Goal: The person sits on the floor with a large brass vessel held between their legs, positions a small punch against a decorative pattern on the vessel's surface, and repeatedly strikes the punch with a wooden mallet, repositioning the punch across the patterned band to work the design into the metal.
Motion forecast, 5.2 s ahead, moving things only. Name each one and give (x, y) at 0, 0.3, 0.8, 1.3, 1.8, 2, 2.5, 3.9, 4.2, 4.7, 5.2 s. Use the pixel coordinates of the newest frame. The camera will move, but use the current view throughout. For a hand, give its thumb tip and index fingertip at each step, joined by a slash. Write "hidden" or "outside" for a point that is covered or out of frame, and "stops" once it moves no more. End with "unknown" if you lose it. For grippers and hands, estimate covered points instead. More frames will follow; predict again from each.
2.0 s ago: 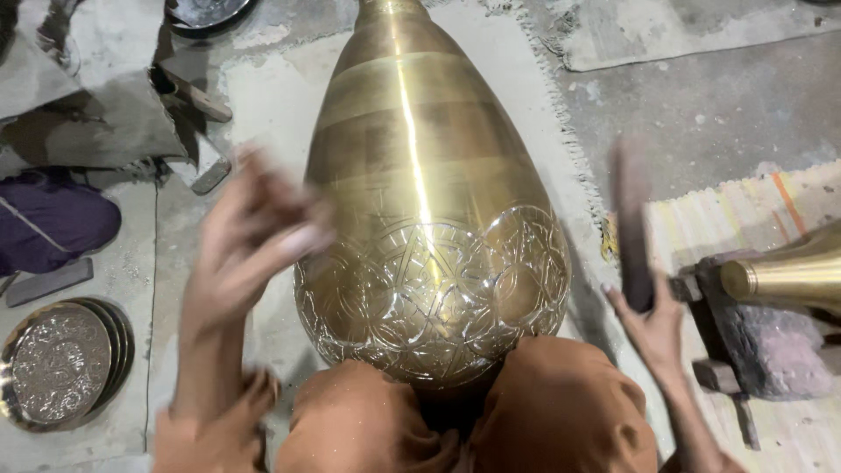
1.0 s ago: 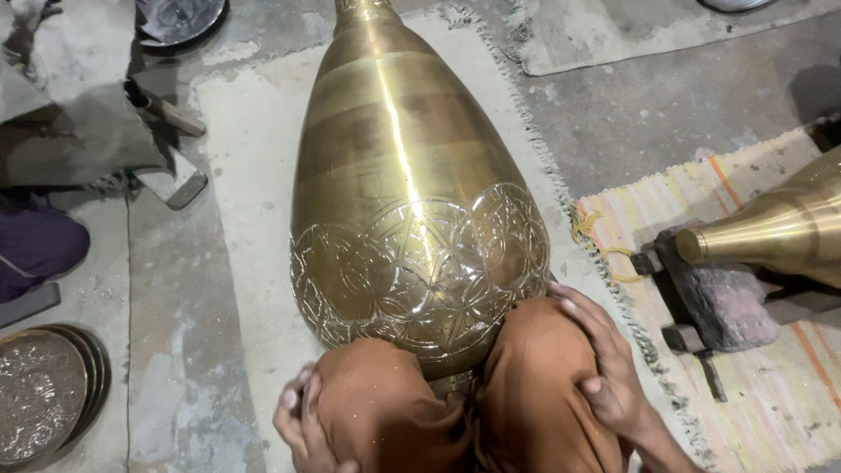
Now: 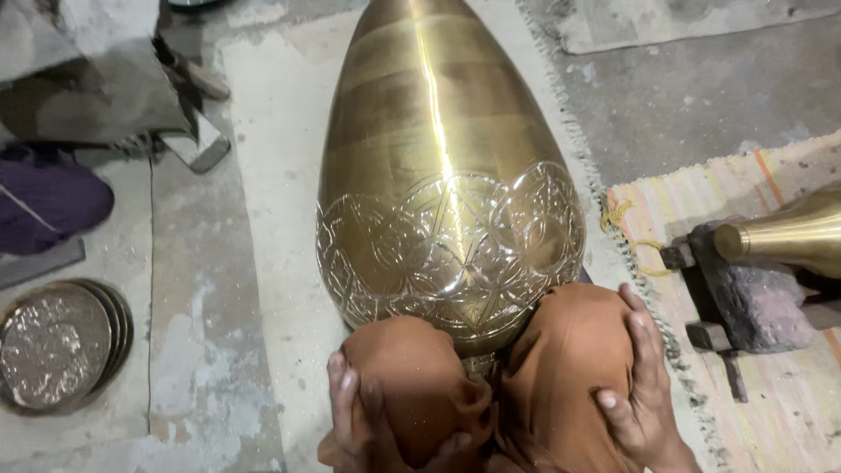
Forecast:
small wooden-handled punch: hidden (335, 376) (280, 305) (391, 192) (428, 163) (431, 161) (416, 153) (431, 163) (443, 166) (436, 166) (434, 168)
dark wooden mallet stick: (583, 276) (583, 276) (583, 276) (589, 278) (716, 172) (707, 154) (632, 88) (599, 86) (582, 105) (648, 30) (627, 40)
left hand: (452, 417)/(399, 341) (382, 405)/(350, 365) (279, 311)/(229, 274) (400, 201)/(391, 167) (447, 182)/(431, 133) (457, 187)/(435, 130) (432, 180)/(422, 136) (445, 194)/(440, 136) (451, 199)/(453, 142) (446, 199)/(447, 163) (443, 200)/(445, 162)
right hand: (601, 386)/(634, 306) (600, 421)/(653, 327) (643, 313)/(644, 300) (599, 293)/(596, 306) (652, 266)/(658, 242) (686, 236)/(697, 205) (620, 226)/(630, 186) (633, 197)/(644, 124) (646, 177)/(639, 105) (593, 137)/(608, 27) (582, 137)/(598, 41)

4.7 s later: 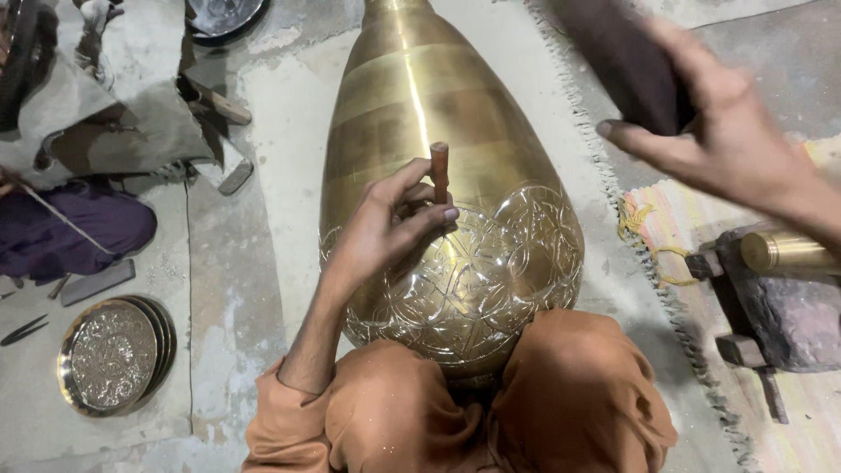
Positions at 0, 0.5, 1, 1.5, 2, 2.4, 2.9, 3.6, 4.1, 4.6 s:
small wooden-handled punch: (440, 181) (439, 183) (443, 182) (446, 180) (383, 179) (409, 189) (414, 193) (418, 195) (422, 197) (424, 199)
dark wooden mallet stick: (620, 55) (605, 61) (611, 52) (572, 70) (580, 31) (509, 75) (431, 119) (561, 9) stops
left hand: (451, 213)/(452, 177) (449, 215)/(451, 176) (450, 216)/(452, 174) (452, 211)/(457, 173) (417, 199)/(402, 181) (437, 201)/(429, 190) (441, 205)/(430, 197) (442, 207)/(436, 202) (445, 207)/(437, 191) (445, 211)/(436, 188)
right hand: (599, 145)/(610, 30) (590, 144)/(604, 42) (590, 142)/(612, 41) (606, 121)/(609, 18) (665, 115)/(661, 28) (664, 73)/(602, 25) (533, 47)/(543, 43) (523, 57)/(532, 37) (539, 65)/(550, 40) (502, 38)/(525, 39)

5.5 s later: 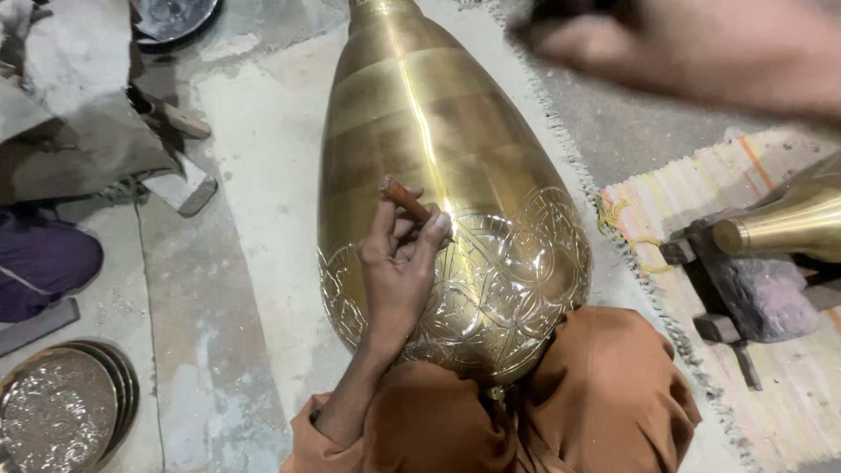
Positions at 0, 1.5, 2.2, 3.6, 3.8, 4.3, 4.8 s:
small wooden-handled punch: (413, 206) (418, 211) (409, 215) (411, 223) stops
dark wooden mallet stick: (565, 9) (461, 100) (482, 34) (464, 112) (476, 128) (436, 152) (438, 156)
left hand: (437, 218)/(424, 193) (444, 225)/(430, 196) (435, 226)/(422, 204) (437, 236)/(432, 219) (437, 237)/(433, 224) stops
right hand: (515, 54)/(486, 33) (614, 114)/(545, 51) (545, 84)/(560, 62) (624, 106)/(560, 61) (582, 78)/(525, 63) (556, 123)/(500, 69) (564, 112)/(503, 69)

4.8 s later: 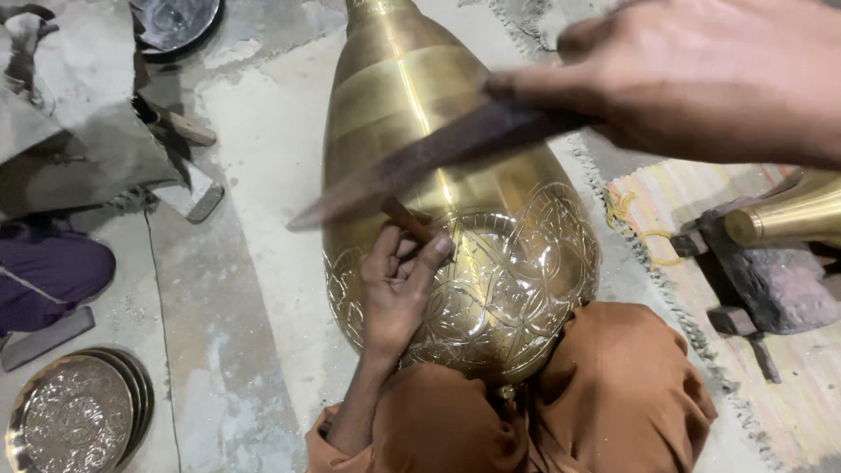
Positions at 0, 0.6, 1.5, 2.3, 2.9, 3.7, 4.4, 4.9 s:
small wooden-handled punch: (414, 226) (418, 228) (408, 233) (405, 232) (403, 231) (404, 235) (398, 236) (391, 239)
dark wooden mallet stick: (440, 155) (422, 87) (441, 114) (454, 7) (468, 9) (402, 75) (410, 14) (422, 147)
left hand: (441, 240)/(434, 227) (443, 242)/(434, 222) (432, 245)/(428, 234) (431, 245)/(424, 230) (429, 246)/(423, 231) (428, 249)/(419, 228) (425, 252)/(413, 228) (420, 254)/(409, 232)
right hand: (566, 106)/(503, 64) (578, 117)/(512, 62) (559, 98)/(519, 53) (542, 95)/(516, 38) (535, 91)/(516, 41) (549, 89)/(517, 22) (522, 100)/(499, 38) (541, 120)/(482, 83)

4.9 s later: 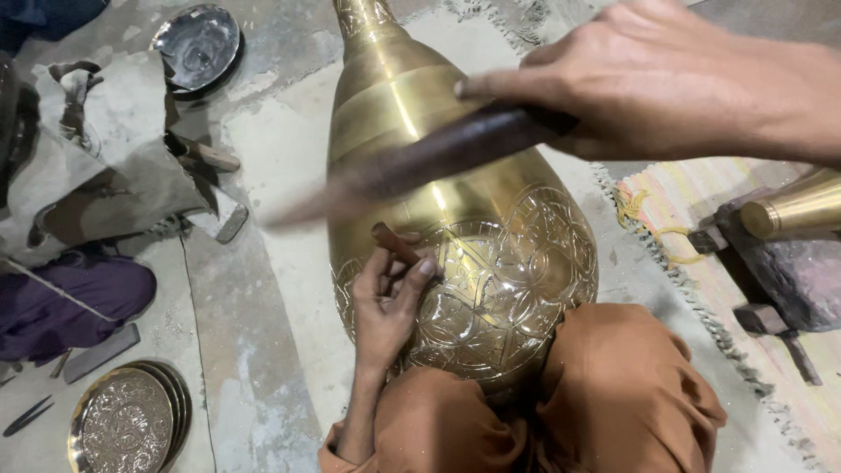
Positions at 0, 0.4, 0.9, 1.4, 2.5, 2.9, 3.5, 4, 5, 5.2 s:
small wooden-handled punch: (401, 250) (342, 242) (426, 219) (453, 218) (451, 219) (446, 229) (457, 242) (505, 278) (511, 276) (513, 269)
dark wooden mallet stick: (420, 160) (496, 146) (710, 132) (601, 164) (552, 172) (594, 174) (711, 133) (646, 235) (737, 241) (668, 244)
left hand: (429, 263)/(419, 241) (374, 248)/(364, 227) (441, 250)/(439, 222) (449, 251)/(470, 193) (446, 248)/(462, 226) (454, 264)/(453, 193) (462, 273)/(462, 205) (496, 312)/(536, 272) (491, 311)/(527, 277) (490, 304)/(523, 273)
right hand: (534, 126)/(474, 95) (628, 172)/(593, 117) (666, 265)/(677, 227) (634, 242)/(645, 174) (623, 233)/(630, 169) (639, 249)/(656, 180) (664, 250)/(684, 235) (664, 292)/(695, 241) (671, 257)/(688, 247) (638, 280)/(665, 250)

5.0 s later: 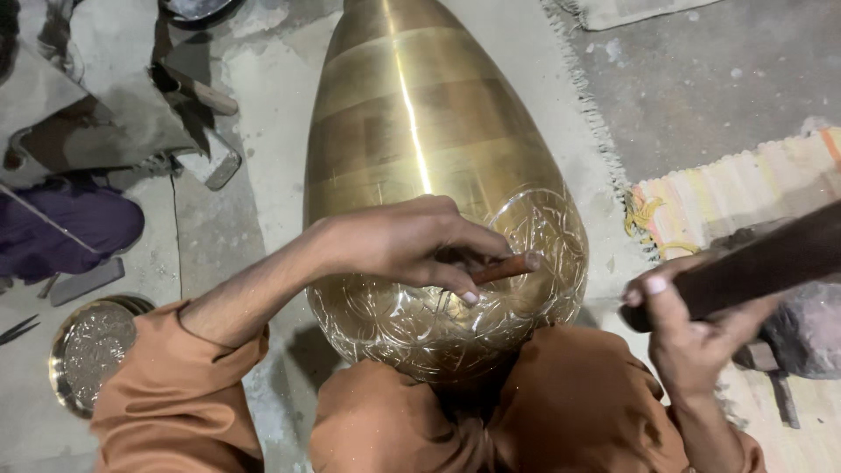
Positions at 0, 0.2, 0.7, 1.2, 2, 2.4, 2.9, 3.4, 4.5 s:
small wooden-handled punch: (499, 271) (502, 264) (500, 275) (507, 264) (478, 280) (511, 267) (509, 271) (512, 264) (508, 263)
dark wooden mallet stick: (749, 271) (673, 261) (589, 251) (601, 264) (562, 270) (613, 272) (751, 267) (777, 285) (786, 243)
left hand: (471, 304)/(516, 274) (472, 297)/(513, 269) (477, 304)/(515, 276) (494, 300)/(534, 272) (471, 306)/(479, 291) (488, 300)/(541, 269) (478, 301)/(516, 277) (477, 294)/(528, 265) (477, 295)/(519, 263)
right hand: (674, 276)/(694, 268) (635, 292)/(669, 267) (623, 301)/(654, 270) (629, 295)/(653, 264) (637, 301)/(658, 260) (636, 298)/(654, 267) (632, 282)/(646, 284) (690, 288)/(712, 282) (689, 286)/(758, 271)

